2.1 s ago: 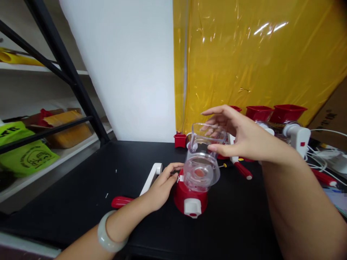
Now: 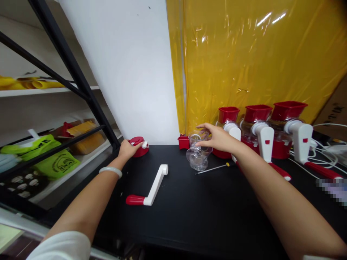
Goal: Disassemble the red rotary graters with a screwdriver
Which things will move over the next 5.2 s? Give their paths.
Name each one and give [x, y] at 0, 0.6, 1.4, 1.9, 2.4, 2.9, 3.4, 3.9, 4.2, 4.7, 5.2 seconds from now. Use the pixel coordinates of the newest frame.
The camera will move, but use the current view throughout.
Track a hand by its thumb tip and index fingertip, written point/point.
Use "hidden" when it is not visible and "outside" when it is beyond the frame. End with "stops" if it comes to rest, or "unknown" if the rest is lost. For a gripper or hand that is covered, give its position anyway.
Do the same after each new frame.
white crank handle with red grip: [155, 188] [155, 188] [156, 185] [156, 186] [160, 187] [158, 191] [160, 188] [159, 164] [155, 167] [162, 171] [163, 171]
black and yellow screwdriver: [227, 165] [227, 165] [227, 165] [227, 165] [227, 165] [231, 171] [236, 181] [218, 166] [211, 153] [218, 161] [218, 160]
left hand: [144, 143]/[132, 142] [147, 139]/[134, 133] [162, 188]/[160, 176] [159, 186]/[160, 181] [164, 183]/[161, 182] [165, 186]/[161, 182] [173, 177]/[173, 171] [168, 156]/[165, 153] [164, 156]/[163, 154] [170, 162]/[168, 157] [171, 163]/[169, 157]
right hand: [196, 145]/[196, 128] [194, 145]/[198, 129] [204, 146]/[202, 133] [217, 165]/[212, 150] [235, 175]/[232, 161] [242, 169]/[235, 162] [248, 177]/[243, 174] [239, 169]/[235, 164] [229, 156]/[228, 152] [238, 157]/[236, 159] [238, 157]/[237, 158]

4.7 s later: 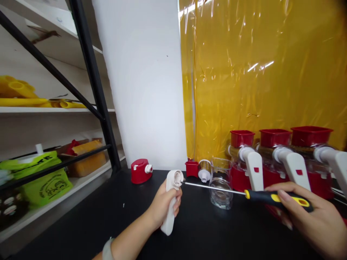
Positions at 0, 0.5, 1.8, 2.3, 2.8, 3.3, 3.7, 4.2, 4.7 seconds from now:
white crank handle with red grip: [171, 204] [172, 204] [175, 208] [175, 211] [175, 215] [175, 217] stops
left hand: [181, 192]/[177, 184] [182, 194]/[179, 184] [188, 198]/[183, 188] [182, 182]/[183, 189] [184, 180]/[185, 192] [185, 180]/[185, 196] [186, 183]/[185, 194] [189, 188]/[185, 197] [187, 185]/[185, 195]
right hand: [271, 191]/[267, 193] [271, 190]/[269, 193] [270, 184]/[265, 183] [268, 185]/[265, 187] [267, 185]/[265, 187] [268, 189]/[263, 186] [270, 183]/[263, 185] [262, 182]/[266, 197] [268, 184]/[272, 197]

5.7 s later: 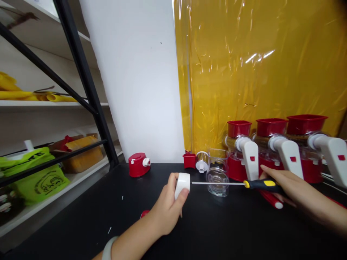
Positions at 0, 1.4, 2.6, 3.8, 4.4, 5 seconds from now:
white crank handle with red grip: [178, 195] [175, 206] [176, 204] [177, 199] [175, 208] [176, 195]
left hand: [186, 187]/[185, 184] [184, 177]/[182, 187] [184, 179]/[183, 186] [184, 184]/[184, 185] [183, 174]/[184, 185] [185, 189]/[182, 180]
right hand: [260, 164]/[262, 188] [265, 174]/[265, 183] [265, 171]/[270, 187] [262, 171]/[267, 187] [271, 179]/[268, 186] [262, 166]/[260, 184]

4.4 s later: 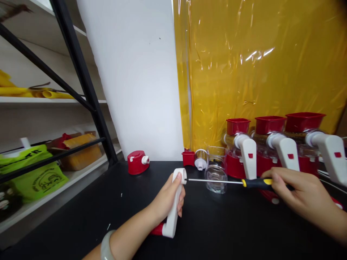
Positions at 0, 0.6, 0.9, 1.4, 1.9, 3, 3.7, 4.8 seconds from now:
white crank handle with red grip: [173, 206] [175, 192] [177, 194] [175, 207] [175, 203] [175, 203] [175, 199] [173, 197]
left hand: [182, 172]/[183, 183] [184, 187]/[181, 178] [183, 185]/[183, 181] [184, 174]/[184, 185] [182, 176]/[182, 184] [181, 173]/[182, 181] [183, 178]/[181, 182] [178, 171]/[178, 178]
right hand: [269, 177]/[266, 184] [261, 164]/[258, 182] [260, 168]/[265, 185] [275, 177]/[270, 184] [269, 163]/[265, 168] [269, 172]/[269, 179] [271, 158]/[265, 175] unknown

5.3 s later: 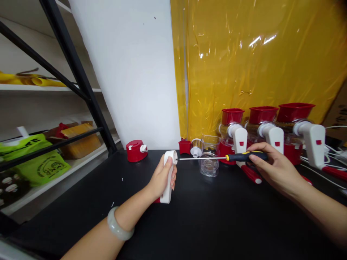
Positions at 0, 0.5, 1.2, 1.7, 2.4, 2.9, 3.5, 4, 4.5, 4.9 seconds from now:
right hand: [247, 155]/[249, 150] [252, 148]/[246, 149] [246, 151]/[246, 156] unknown

